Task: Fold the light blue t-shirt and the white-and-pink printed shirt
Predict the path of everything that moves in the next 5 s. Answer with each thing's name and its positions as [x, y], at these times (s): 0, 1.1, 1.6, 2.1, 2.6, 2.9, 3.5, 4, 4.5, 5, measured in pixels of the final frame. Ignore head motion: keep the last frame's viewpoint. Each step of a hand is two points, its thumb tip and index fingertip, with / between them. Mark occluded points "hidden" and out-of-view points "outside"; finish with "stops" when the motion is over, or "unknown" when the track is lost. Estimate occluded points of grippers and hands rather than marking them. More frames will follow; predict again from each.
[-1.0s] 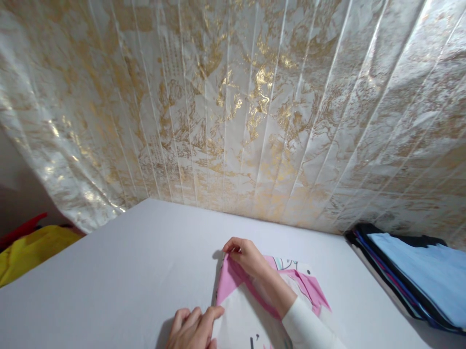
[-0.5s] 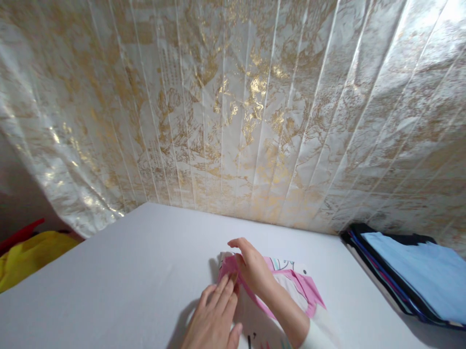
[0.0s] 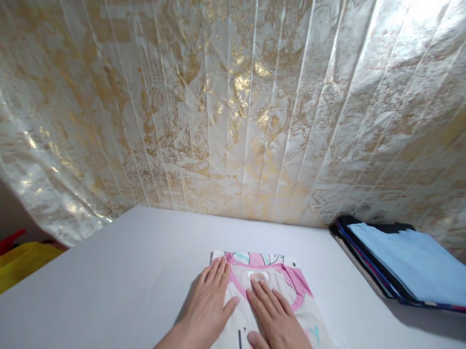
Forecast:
left hand: [235, 297]/[232, 265] [230, 296]/[232, 265] [236, 282]/[237, 261] [233, 254]/[236, 260] [255, 259]/[263, 260] [283, 261]/[288, 265] [280, 260]/[293, 266] [236, 315]/[239, 279] outside/[292, 324] outside
right hand: [250, 335]/[246, 294] [246, 276]/[235, 272] [250, 315]/[240, 285] [250, 315]/[241, 284] [282, 283]/[268, 268] [307, 264]/[301, 266] [305, 261]/[296, 255] [280, 302]/[279, 272] [313, 281]/[299, 278] [295, 262]/[288, 269]

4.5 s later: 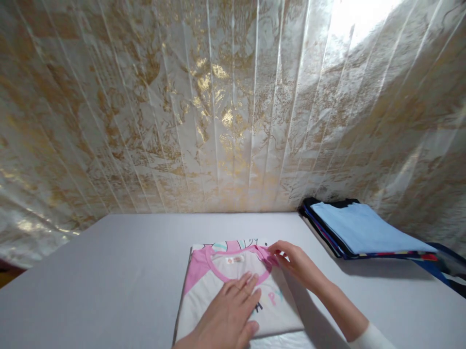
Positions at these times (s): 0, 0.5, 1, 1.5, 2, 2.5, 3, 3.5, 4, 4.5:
left hand: [255, 328]/[261, 293] [267, 323]/[275, 310] [264, 328]/[281, 318] [271, 329]/[283, 315] [283, 328]/[289, 295] [229, 307]/[233, 271] [202, 311]/[198, 276] [157, 323]/[171, 310] [181, 311]/[180, 327] [180, 315]/[176, 332]
right hand: [279, 256]/[268, 256] [266, 244]/[261, 251] [266, 243]/[261, 251] [273, 241]/[266, 245] [271, 246]/[269, 251] [270, 263]/[263, 246] [251, 294]/[254, 266] [185, 315]/[191, 278] [195, 302]/[197, 275] [210, 277]/[192, 265]

